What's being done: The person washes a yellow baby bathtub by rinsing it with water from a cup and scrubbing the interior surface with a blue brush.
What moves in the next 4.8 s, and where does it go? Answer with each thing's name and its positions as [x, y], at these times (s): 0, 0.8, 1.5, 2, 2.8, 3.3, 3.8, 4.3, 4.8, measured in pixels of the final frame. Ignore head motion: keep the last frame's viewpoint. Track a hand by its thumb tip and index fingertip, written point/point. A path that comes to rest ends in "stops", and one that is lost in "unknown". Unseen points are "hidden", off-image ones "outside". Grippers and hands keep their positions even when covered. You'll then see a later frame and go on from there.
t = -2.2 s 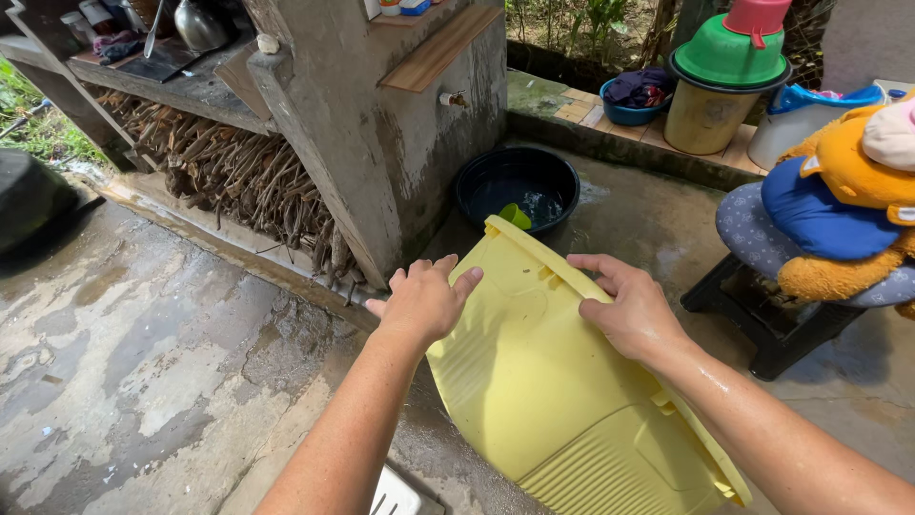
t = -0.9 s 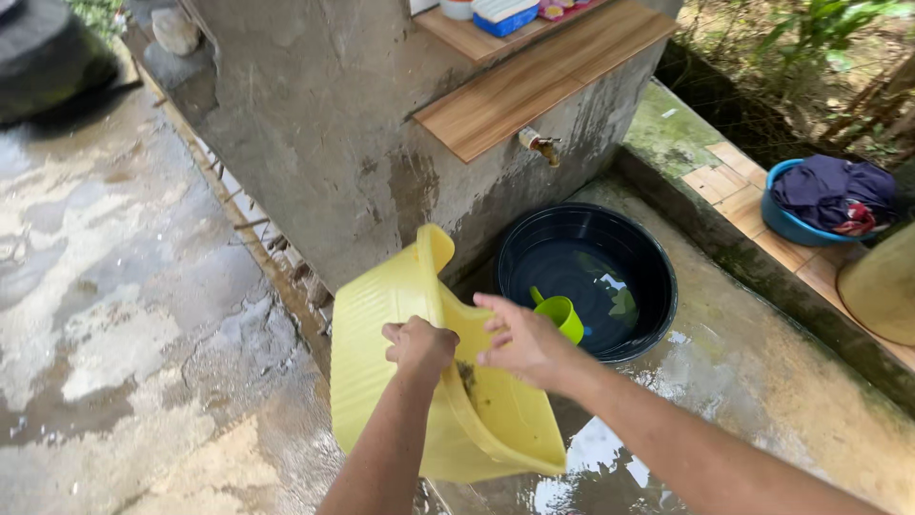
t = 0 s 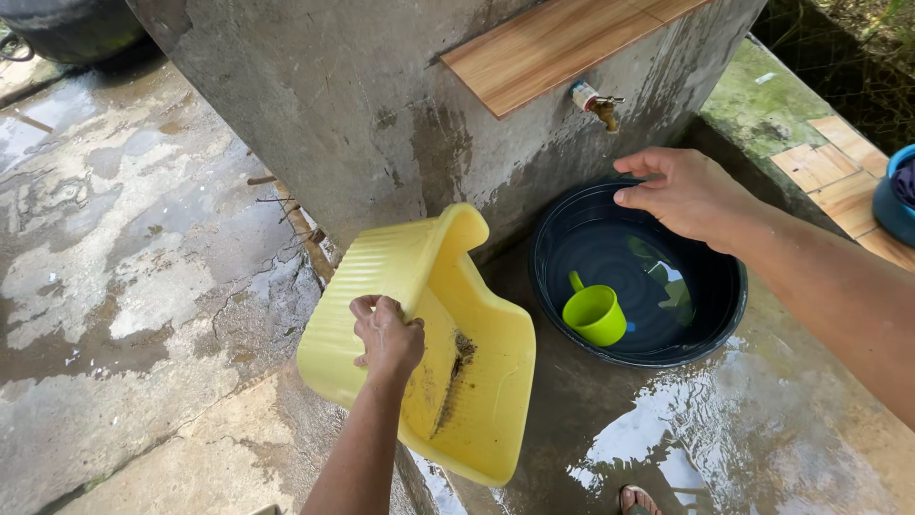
yellow baby bathtub: [425, 346] [444, 311] [457, 313] [456, 308] stops
brass faucet with handle: [603, 109] [603, 109] hidden hidden [577, 112] [579, 105] [581, 99] [591, 103] hidden
left hand: [418, 325]/[400, 312] [397, 279]/[398, 268] [453, 233]/[423, 210] [445, 234]/[413, 219] [450, 237]/[418, 225] [452, 234]/[422, 224] [452, 233]/[421, 224] [452, 234]/[422, 225] [450, 234]/[418, 231]
right hand: [621, 201]/[620, 170] [592, 85]/[605, 39] unknown

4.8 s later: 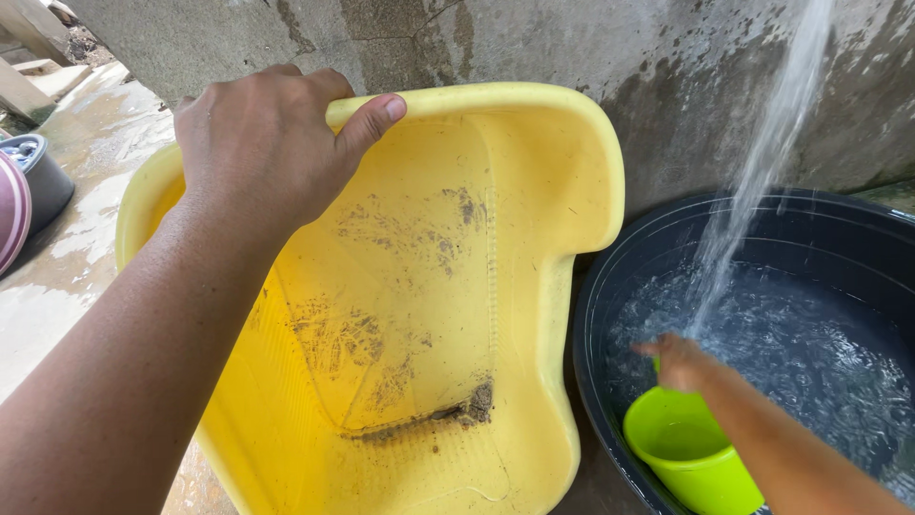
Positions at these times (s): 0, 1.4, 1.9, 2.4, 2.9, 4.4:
yellow baby bathtub: [393, 303] [293, 395] [116, 434] outside [35, 464] [81, 433]
lime green water dipper: [691, 446] [668, 388] [378, 403] [226, 436] [56, 421] [368, 425]
left hand: [400, 108]/[341, 104] [237, 153]/[198, 155] outside outside [8, 297]/outside [107, 278]/[112, 254]
right hand: [669, 378]/[636, 344] [717, 383]/[718, 393] [559, 328]/[545, 334] [367, 392]/[367, 393] [186, 376]/[191, 365] [415, 479]/[419, 477]

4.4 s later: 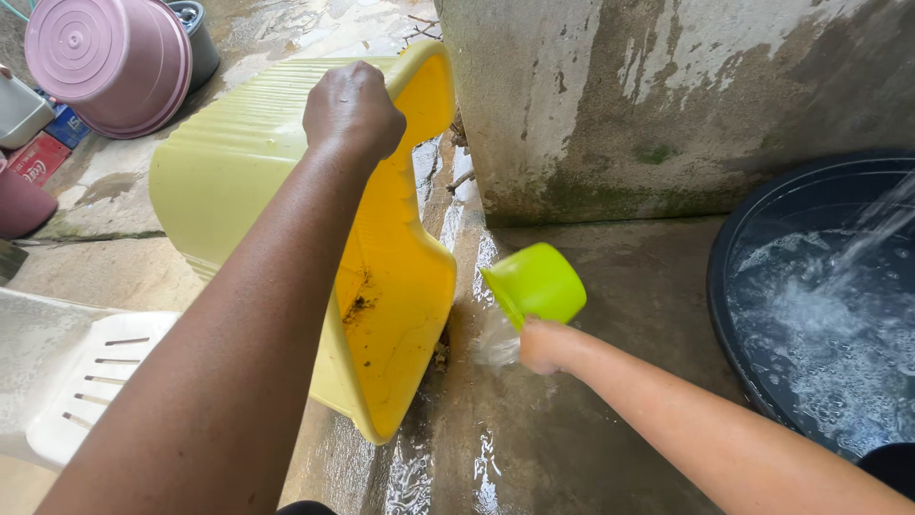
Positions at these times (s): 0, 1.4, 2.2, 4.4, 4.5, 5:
yellow baby bathtub: [336, 243] [357, 247] [409, 237] [222, 337] [212, 334] [202, 324]
lime green water dipper: [535, 288] [802, 314] outside [380, 399] [376, 384] [458, 271]
left hand: [375, 119]/[375, 103] [219, 103]/[217, 106] [346, 87]/[333, 58] [190, 158]/[170, 152] [193, 156]/[174, 151] [221, 144]/[208, 131]
right hand: [541, 358]/[542, 358] [827, 334]/[831, 348] [595, 71]/[617, 99] [446, 390]/[433, 403] [447, 380]/[428, 396] [532, 285]/[528, 283]

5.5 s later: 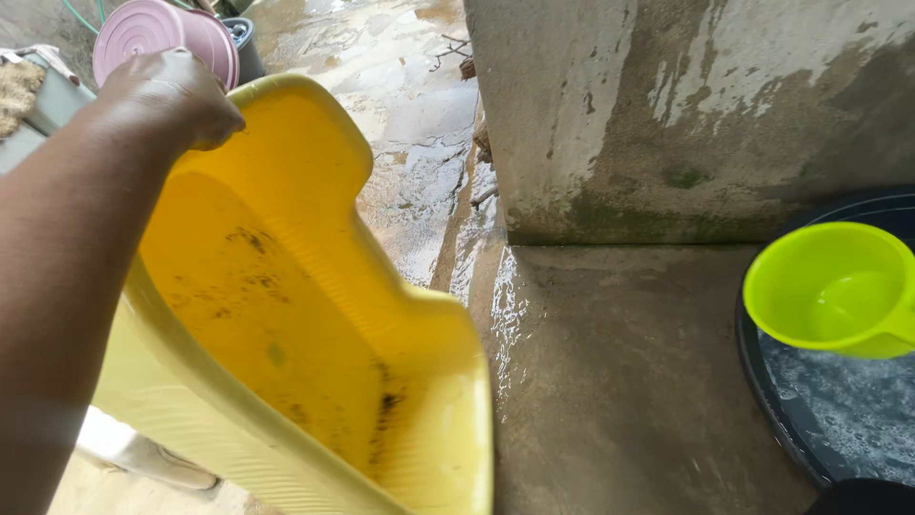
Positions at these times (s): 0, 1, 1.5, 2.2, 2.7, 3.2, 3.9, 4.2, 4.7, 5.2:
yellow baby bathtub: [293, 315] [406, 287] [349, 270] [203, 330] [210, 322] [223, 317] [242, 311] [321, 267] [435, 318] [514, 349]
lime green water dipper: [613, 326] [830, 366] [669, 261] [379, 482] [401, 358] [388, 259] [555, 244] [684, 220] [842, 296] outside
left hand: [222, 123]/[214, 114] [319, 104]/[296, 65] [246, 87]/[228, 51] [161, 169]/[160, 146] [201, 186]/[197, 161] [216, 173]/[213, 159] [233, 155]/[220, 133] [197, 104]/[184, 84] [263, 271]/[249, 261] [357, 353]/[334, 316]

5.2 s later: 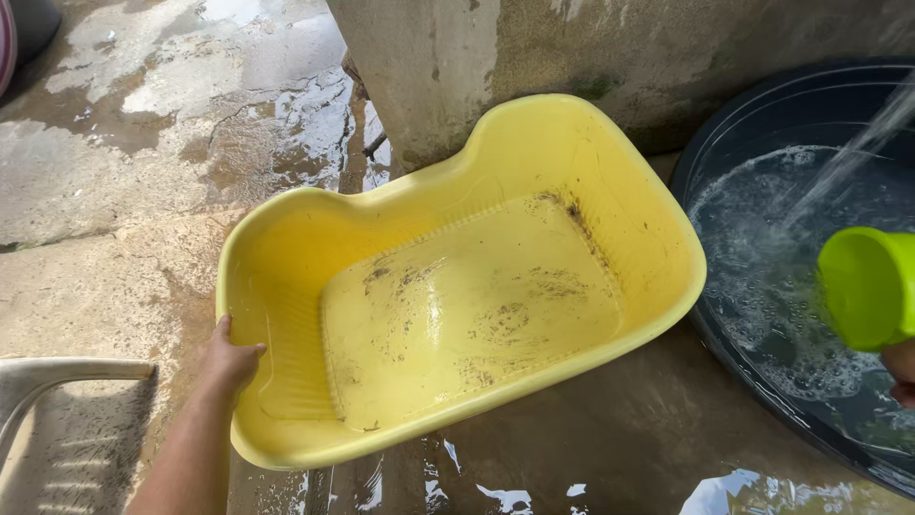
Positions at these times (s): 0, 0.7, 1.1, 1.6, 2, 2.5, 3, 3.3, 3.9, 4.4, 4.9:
yellow baby bathtub: [455, 293] [447, 298] [447, 298] [452, 294] [462, 293] [460, 290] [472, 314] [472, 314] [462, 313] [462, 325] [462, 270]
lime green water dipper: [869, 286] [742, 94] [670, 184] [862, 187] [811, 316] [855, 89] [542, 90] [394, 219] [388, 163] [398, 85] [886, 210]
left hand: [265, 342]/[225, 304] [598, 250]/[592, 234] [578, 282]/[579, 288] [690, 302]/[663, 302] [687, 327]/[647, 326] [667, 318]/[640, 330] [513, 283]/[513, 292] [364, 291]/[372, 302] [279, 258]/[285, 255] [385, 168]/[394, 164] [501, 139]/[488, 134]
right hand: [830, 329]/[856, 347] [752, 219]/[758, 245] [721, 276]/[743, 294] [860, 301]/[885, 295] [829, 379]/[827, 395] [820, 253]/[786, 235] [459, 241]/[464, 208] [405, 336]/[403, 327] [394, 247]/[397, 254] [489, 194]/[471, 164] outside

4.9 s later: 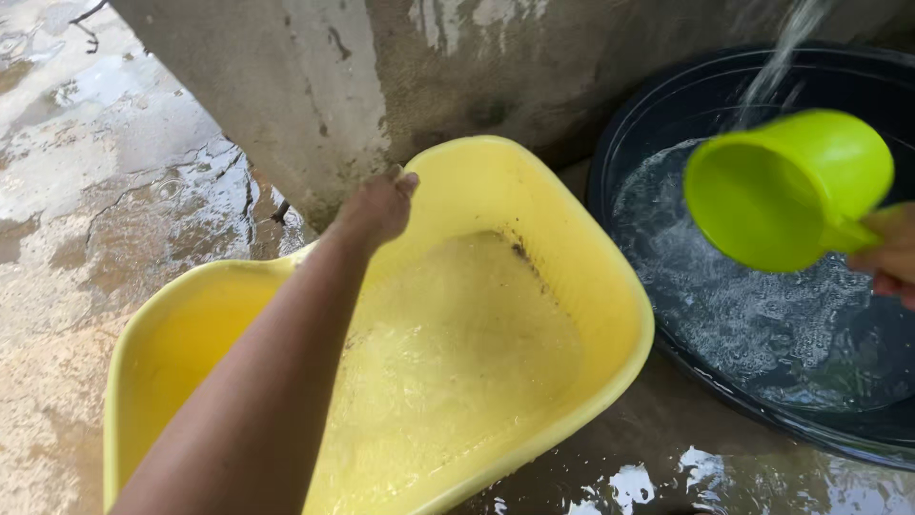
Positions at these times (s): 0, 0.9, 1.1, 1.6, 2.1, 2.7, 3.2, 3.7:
yellow baby bathtub: [386, 351] [393, 306] [393, 306] [393, 306] [393, 306] [393, 306] [378, 329] [234, 479]
lime green water dipper: [786, 190] [680, 89] [652, 42] [628, 81] [603, 48] [703, 251] [701, 89] outside
left hand: [409, 175]/[395, 170] [599, 199]/[585, 167] [522, 162]/[492, 142] [569, 181]/[545, 167] [521, 199]/[512, 216] [510, 245]/[517, 244] [611, 343]/[575, 296] [474, 267]/[453, 209]
right hand: [844, 266]/[855, 269] [696, 189]/[706, 210] [645, 135]/[645, 152] [680, 186]/[694, 204] [667, 184]/[672, 185] [733, 303]/[733, 317] [675, 223]/[663, 229] [551, 98]/[557, 138]

